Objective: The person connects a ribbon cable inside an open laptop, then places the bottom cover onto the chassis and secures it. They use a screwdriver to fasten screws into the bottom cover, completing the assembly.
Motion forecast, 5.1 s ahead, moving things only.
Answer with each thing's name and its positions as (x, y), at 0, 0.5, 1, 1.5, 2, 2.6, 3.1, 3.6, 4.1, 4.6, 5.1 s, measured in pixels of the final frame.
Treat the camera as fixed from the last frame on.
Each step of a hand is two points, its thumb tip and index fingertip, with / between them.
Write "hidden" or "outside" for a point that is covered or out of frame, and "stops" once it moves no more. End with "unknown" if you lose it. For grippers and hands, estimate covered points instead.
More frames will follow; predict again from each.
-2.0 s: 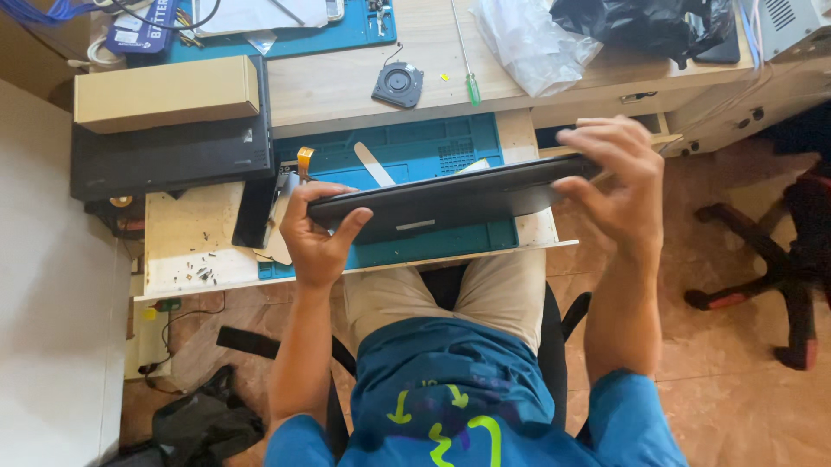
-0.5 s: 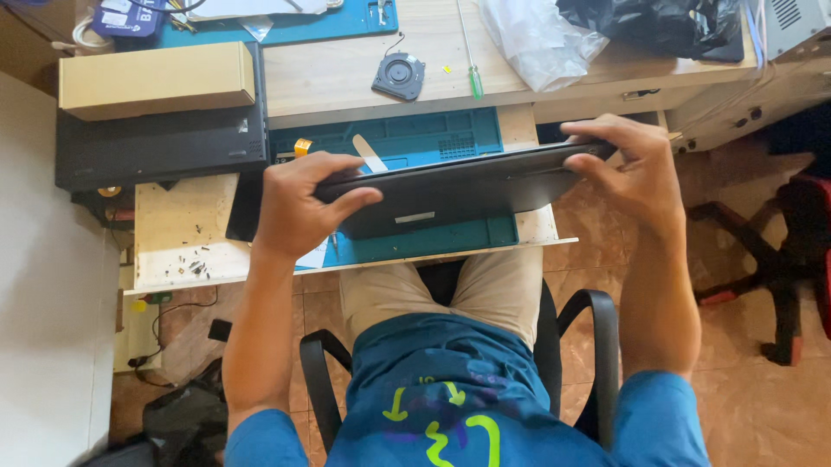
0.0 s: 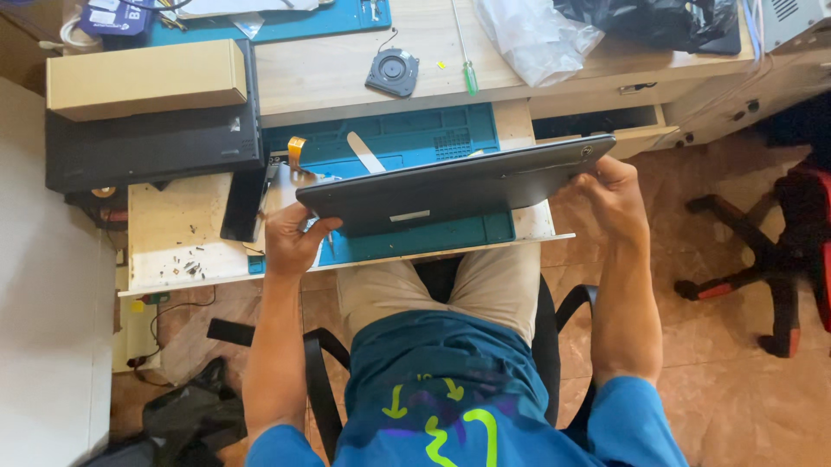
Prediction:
dark gray laptop: (452, 189) (452, 188) (449, 166) (459, 163) (463, 128) (452, 132) (455, 120) (455, 150) (486, 193) (520, 173) (529, 168)
left hand: (341, 217)/(337, 212) (349, 226)/(348, 221) (342, 218)/(343, 210) (325, 219)/(341, 237) (342, 214)/(355, 205) (360, 196)/(372, 190) (423, 213)/(430, 203) (393, 210)/(398, 206) (386, 217)/(392, 225) (380, 207)/(393, 208) (369, 197)/(397, 199)
right hand: (566, 180)/(564, 169) (553, 189)/(548, 175) (557, 158)/(554, 147) (571, 171)/(560, 165) (572, 188)/(563, 179) (540, 211)/(548, 197) (528, 206)/(539, 194) (640, 236)/(557, 176) (528, 233)/(529, 212) (544, 233)/(555, 203) (550, 242)/(557, 214)

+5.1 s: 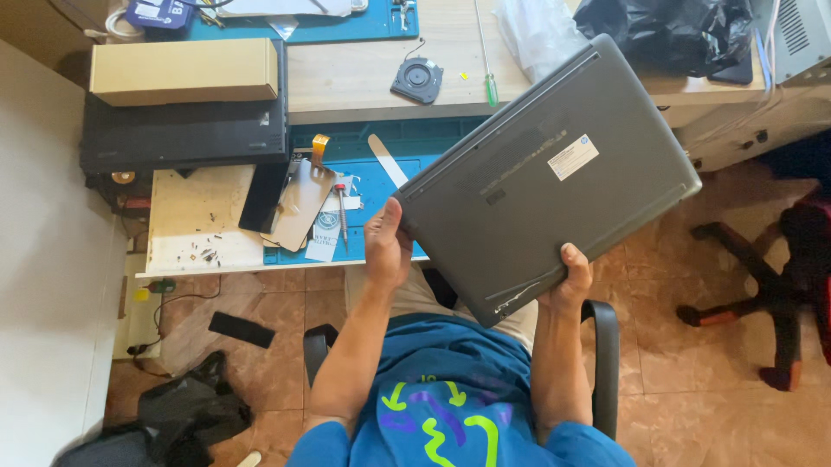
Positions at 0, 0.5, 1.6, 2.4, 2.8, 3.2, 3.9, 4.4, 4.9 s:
dark gray laptop: (545, 179) (549, 180) (495, 150) (489, 156) (480, 173) (478, 233) (502, 226) (472, 204) (459, 206)
left hand: (392, 195)/(418, 199) (430, 230)/(447, 230) (405, 219)/(452, 128) (368, 191)/(425, 121) (345, 192)/(397, 143) (399, 250)/(392, 219) (390, 243)/(440, 223) (453, 268)/(436, 248) (363, 243)/(345, 220)
right hand: (561, 254)/(569, 227) (571, 244)/(562, 225) (560, 182)/(550, 163) (567, 202)/(554, 188) (572, 214)/(567, 195) (581, 236)/(589, 200) (561, 210)/(556, 193) (580, 221)/(567, 200) (535, 194)/(543, 169)

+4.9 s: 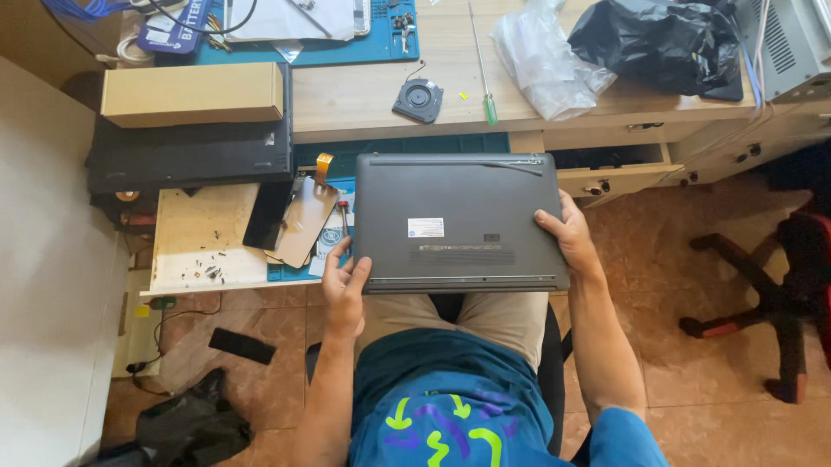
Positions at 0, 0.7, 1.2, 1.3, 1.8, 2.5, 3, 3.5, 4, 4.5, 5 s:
small clear plastic screw bag: (306, 3) (306, 3) (306, 3) (306, 3) outside (352, 24) (413, 145) (419, 154) (429, 157) stops
left hand: (366, 260)/(348, 237) (410, 274)/(356, 225) (413, 275)/(369, 231) (413, 276)/(370, 234) (409, 269)/(370, 227) (408, 267)/(372, 229) (423, 152)/(396, 130) (421, 158)/(403, 132) (429, 163)/(420, 142) stops
right hand: (533, 211)/(541, 186) (508, 192)/(531, 166) (475, 174)/(475, 130) (425, 125)/(417, 93) outside (351, 18)/(349, 16) (419, 160)/(415, 152) (426, 159)/(420, 149) (429, 159)/(436, 156) (427, 167)/(439, 143) (425, 164)/(433, 141)

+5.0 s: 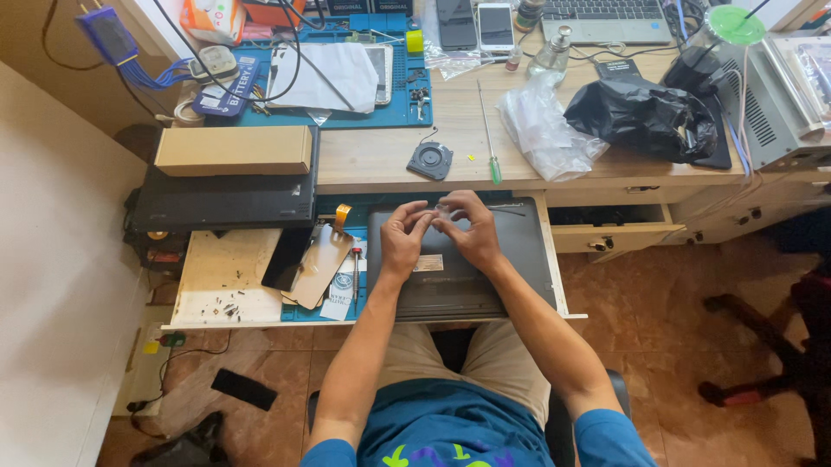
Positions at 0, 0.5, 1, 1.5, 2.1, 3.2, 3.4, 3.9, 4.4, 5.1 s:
long green-handled screwdriver: (488, 135) (488, 135) (488, 135) (488, 135) (488, 135) (488, 135) (488, 135) (488, 135) (488, 135) (512, 155)
small clear plastic screw bag: (440, 214) (464, 164) (468, 134) (466, 134) (464, 136) (473, 140) (477, 139) (463, 115) (378, 146) (378, 146)
left hand: (432, 216)/(429, 201) (417, 205)/(413, 188) (429, 212)/(425, 198) (428, 213)/(426, 201) (427, 213)/(426, 202) (428, 214)/(427, 203) (428, 214)/(426, 203) (428, 216)/(426, 205) (426, 218)/(425, 204) (458, 172)/(456, 154)
right hand: (432, 219)/(440, 198) (457, 161)/(464, 156) (473, 139)/(470, 132) (472, 134)/(469, 134) (474, 132)/(471, 135) (478, 131)/(475, 132) (479, 124)/(472, 125) (459, 105)/(448, 105) (423, 134)/(425, 124) (513, 189)/(520, 195)

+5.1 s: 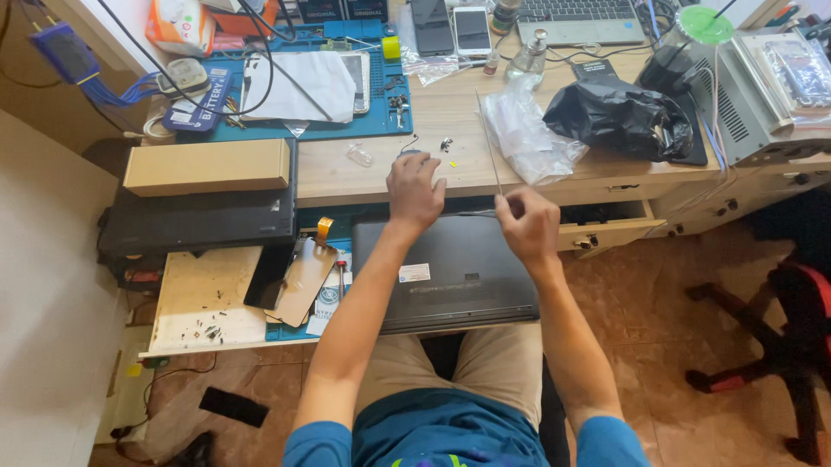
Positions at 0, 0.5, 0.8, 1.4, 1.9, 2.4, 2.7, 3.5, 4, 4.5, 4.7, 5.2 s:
long green-handled screwdriver: (495, 162) (509, 219) (514, 220) (515, 218) (518, 214) (533, 286) (559, 303) (576, 314) (534, 329) (487, 343) (476, 359) (483, 368)
left hand: (441, 181)/(439, 162) (425, 161)/(438, 141) (446, 151)/(441, 147) (448, 146)/(445, 145) (445, 131)/(442, 134) (440, 258)/(425, 238) (459, 287)/(449, 265) (479, 316)/(468, 291) (454, 332)/(478, 294) (451, 335)/(472, 299) (451, 334)/(471, 298) (435, 187)/(437, 173)
right hand: (498, 197)/(504, 202) (503, 269)/(502, 274) (507, 272)/(505, 277) (508, 272)/(505, 277) (522, 266)/(519, 263) (600, 280)/(628, 274) (631, 297)/(662, 291) (630, 286)/(682, 262) (570, 285)/(611, 252) (510, 297)/(531, 265) (489, 306)/(511, 283) (492, 314)/(514, 291)

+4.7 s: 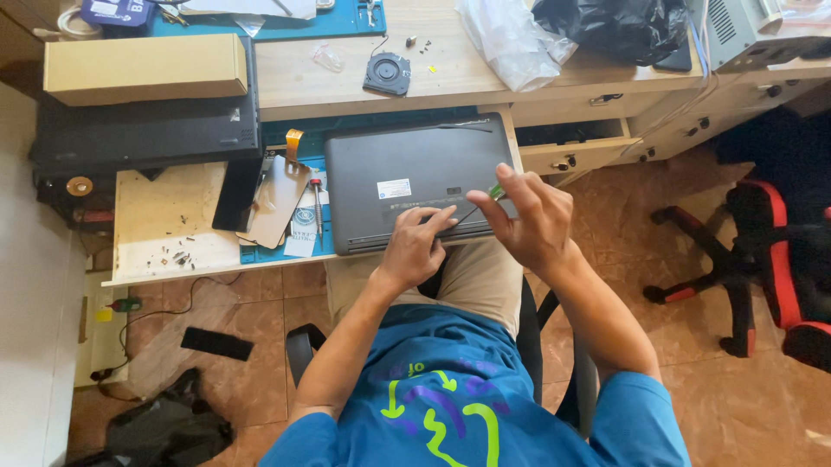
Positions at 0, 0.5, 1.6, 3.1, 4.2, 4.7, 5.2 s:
long green-handled screwdriver: (476, 208) (482, 208) (491, 188) (485, 196) (601, 188) (615, 193) (619, 202)
left hand: (435, 245)/(455, 206) (414, 88)/(415, 72) (420, 49)/(427, 46) (432, 210)/(438, 193) (464, 194)/(462, 183) (479, 197)/(478, 184) (487, 201)/(481, 188)
right hand: (477, 197)/(502, 165) (482, 197)/(506, 170) (489, 191)/(515, 166) (484, 177)/(494, 156) (644, 184)/(722, 176) (664, 191)/(740, 188) (670, 191)/(752, 198)

